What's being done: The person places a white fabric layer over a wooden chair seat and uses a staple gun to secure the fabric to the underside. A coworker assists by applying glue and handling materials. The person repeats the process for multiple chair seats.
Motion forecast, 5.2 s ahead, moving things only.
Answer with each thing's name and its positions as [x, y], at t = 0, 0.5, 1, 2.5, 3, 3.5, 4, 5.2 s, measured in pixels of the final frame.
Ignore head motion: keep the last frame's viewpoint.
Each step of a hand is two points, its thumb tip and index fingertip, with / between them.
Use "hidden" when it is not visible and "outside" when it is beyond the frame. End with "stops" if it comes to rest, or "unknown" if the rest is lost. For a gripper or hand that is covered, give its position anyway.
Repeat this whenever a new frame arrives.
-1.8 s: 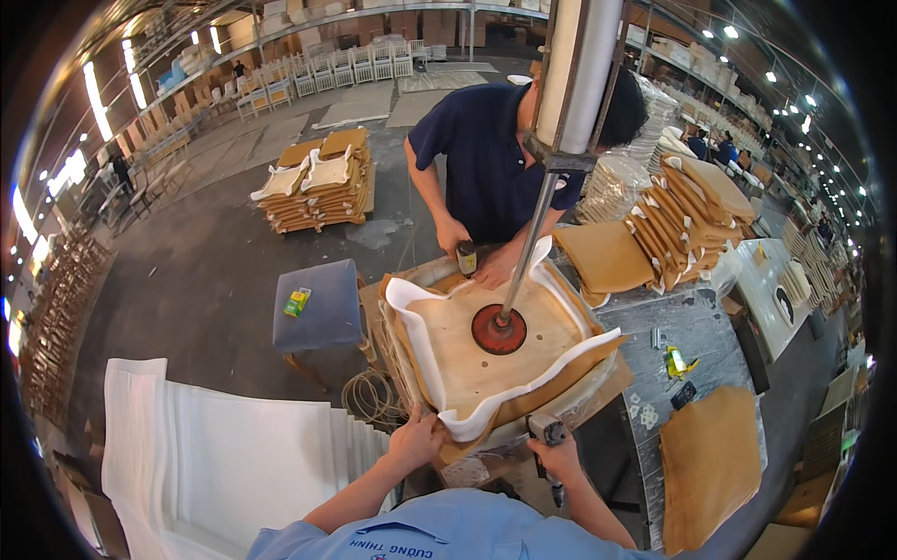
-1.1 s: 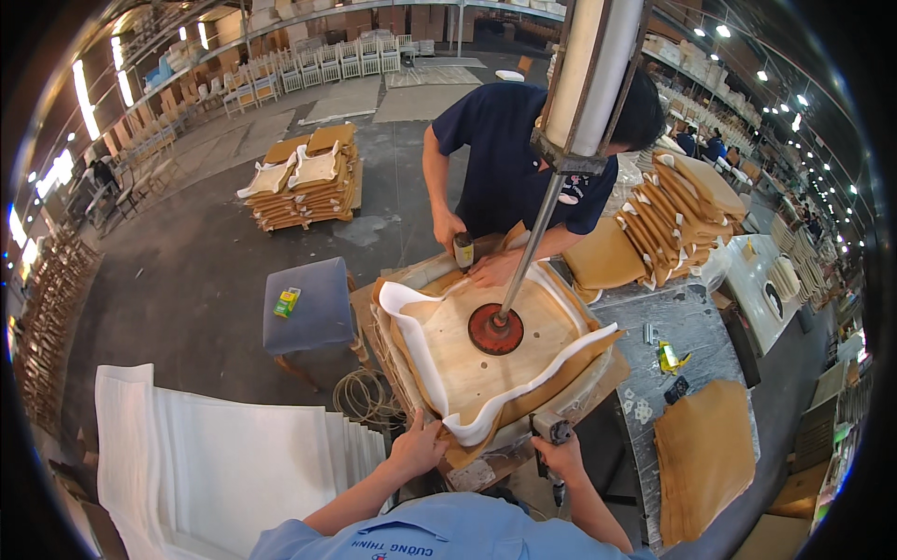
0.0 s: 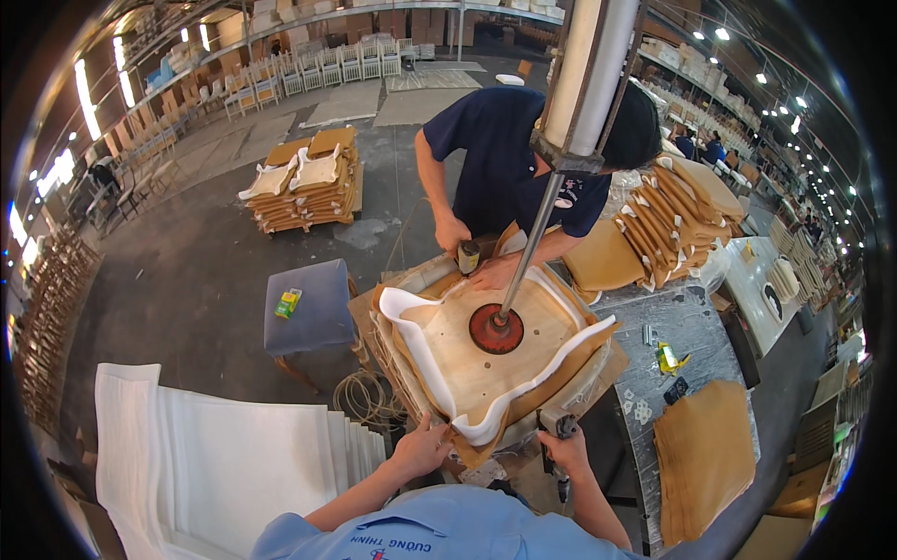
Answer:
pneumatic staple gun: [559, 438] [562, 438] [559, 440] [563, 435] [570, 451] [569, 442] [576, 433] [575, 404]
rotating square seat mold: [491, 382] [491, 382] [491, 382] [487, 375] [483, 366] [495, 359] [501, 357] [486, 353]
left hand: [451, 448]/[446, 424] [452, 447]/[448, 424] [451, 451]/[447, 430] [429, 431]/[432, 405] [460, 437]/[467, 421] [528, 419]/[527, 411] [541, 415]/[535, 409] [550, 409]/[546, 408]
right hand: [539, 433]/[547, 414] [541, 430]/[546, 425] [542, 434]/[551, 418] [542, 433]/[554, 409] [552, 457]/[559, 429] [552, 440]/[556, 440] [561, 432]/[565, 434] [564, 407]/[567, 410]

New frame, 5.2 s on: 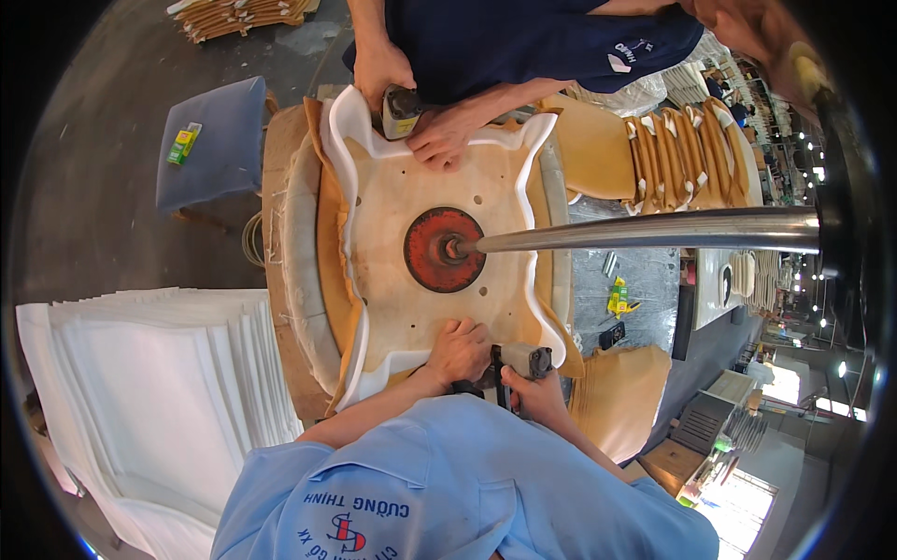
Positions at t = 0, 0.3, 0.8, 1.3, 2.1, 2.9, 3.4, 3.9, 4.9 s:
pneumatic staple gun: [519, 368] [520, 367] [519, 374] [527, 370] [463, 384] [523, 367] [520, 357] [517, 363] [498, 368]
left hand: [487, 354]/[482, 353] [488, 356]/[483, 352] [443, 366]/[438, 357] [424, 358]/[416, 353] [426, 357]/[423, 352] [491, 343]/[490, 334] [487, 345]/[482, 335] [479, 352]/[472, 342] [462, 345]/[465, 327]
right hand: [505, 370]/[507, 367] [505, 364]/[506, 371] [492, 360]/[500, 366] [497, 360]/[507, 360] [433, 370]/[444, 376] [504, 364]/[507, 363] [499, 359]/[511, 363] [492, 361]/[502, 361] [476, 368]/[484, 370]

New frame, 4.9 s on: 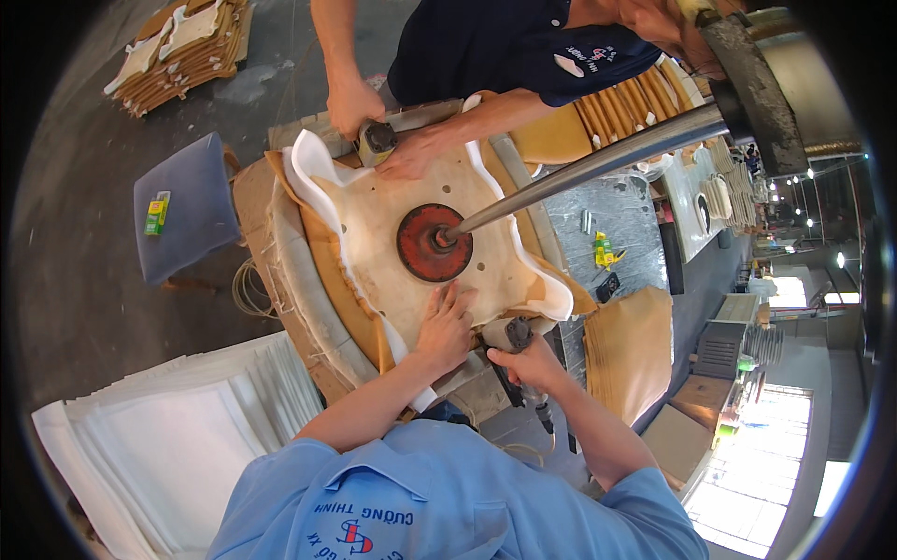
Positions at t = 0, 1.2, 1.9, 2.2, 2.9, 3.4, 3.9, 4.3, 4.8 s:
pneumatic staple gun: [509, 344] [498, 347] [498, 358] [526, 398] [579, 354] [583, 297] [582, 288] [611, 295] [627, 292]
left hand: [470, 334]/[468, 317] [466, 316]/[473, 308] [469, 317]/[471, 314] [477, 356]/[479, 350] [458, 378]/[461, 359] [439, 350]/[424, 351] [451, 347]/[438, 348] [603, 300]/[597, 301] [624, 329]/[614, 308]
right hand: [489, 350]/[497, 350] [475, 349]/[484, 353] [479, 361]/[486, 361] [503, 407]/[518, 377] [566, 350]/[570, 346] [578, 288]/[577, 290] [573, 283]/[572, 284] [611, 289]/[600, 286] [613, 291]/[605, 283]

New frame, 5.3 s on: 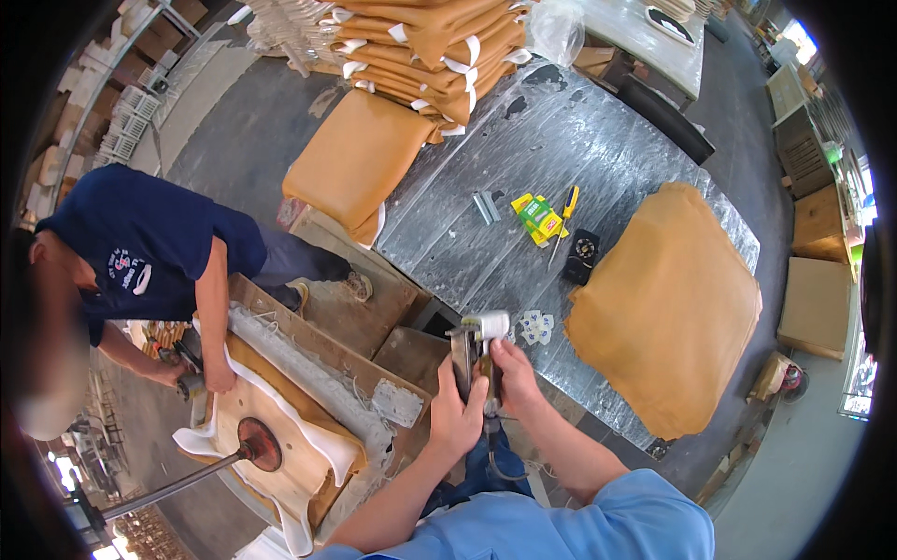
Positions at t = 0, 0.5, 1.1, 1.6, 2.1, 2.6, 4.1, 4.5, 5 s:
pneumatic staple gun: [478, 356] [521, 294] stops
rotating square seat mold: [317, 395] [317, 395] [317, 395] [309, 413] [304, 415] [296, 421] [316, 406] [316, 406] [296, 428]
tan leather sheet: [667, 308] [667, 308] [667, 308] [667, 308] [667, 308] [667, 308] [667, 308] [671, 303] [689, 296]
left hand: [485, 381]/[456, 354] [442, 491]/[439, 475] [335, 519]/[318, 510] [336, 508]/[320, 497] [330, 512]/[317, 502] [330, 518]/[319, 511] [373, 502]/[364, 482] [390, 507]/[371, 492] [391, 503]/[363, 476]
right hand: [492, 338]/[479, 339] [518, 272]/[532, 266] [508, 291]/[526, 277] [385, 337]/[395, 320] [388, 356]/[399, 331] [396, 372]/[412, 336] [570, 377]/[571, 375] [583, 294]/[578, 285] [607, 291]/[614, 293]

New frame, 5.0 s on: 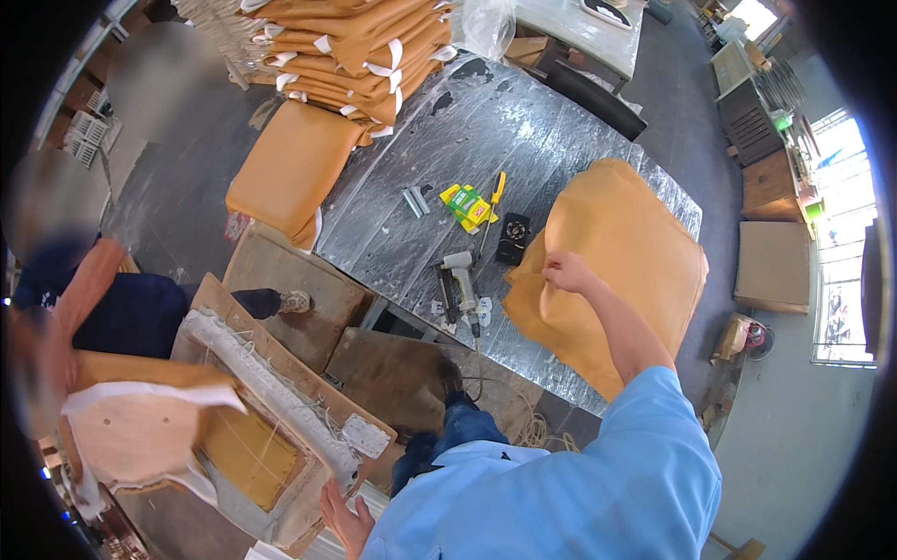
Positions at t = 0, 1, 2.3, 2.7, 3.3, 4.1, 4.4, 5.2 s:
rotating square seat mold: [259, 441] [243, 456] [239, 471] [242, 467] outside stops
tan leather sheet: [626, 266] [587, 270] hidden outside outside [199, 472] [99, 473] [225, 442]
left hand: [360, 502]/[329, 479] [338, 432]/[296, 423] [355, 499]/[324, 482] [348, 520]/[321, 506] outside [124, 544]/[127, 539] unknown
right hand: [538, 271]/[546, 272] [608, 285]/[613, 300] unknown

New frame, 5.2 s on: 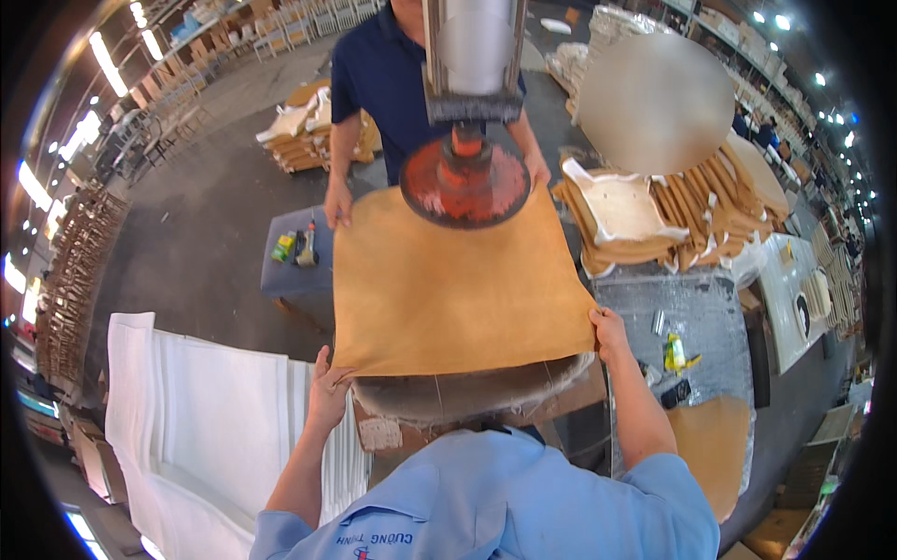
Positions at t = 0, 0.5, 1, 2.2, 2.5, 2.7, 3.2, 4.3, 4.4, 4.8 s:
tan leather sheet: [460, 287] [466, 321] [465, 325] [436, 302] stops
seat board with white foam layer: [203, 521] [203, 521] [203, 521] [203, 521] [203, 521] [203, 521] outside outside outside outside
left hand: [348, 375]/[352, 363] [354, 415]/[363, 406] [356, 414]/[357, 402] [442, 412]/[439, 387] [447, 413]/[447, 389] [360, 443]/[329, 422] outside outside outside unknown
right hand: [587, 306]/[583, 308] [597, 344]/[592, 346] [595, 357]/[591, 361] [481, 413]/[478, 390] [482, 403]/[478, 388] [483, 398]/[480, 383] [459, 396]/[459, 381] [464, 407]/[474, 394] [466, 410]/[476, 396] [448, 401]/[457, 391]

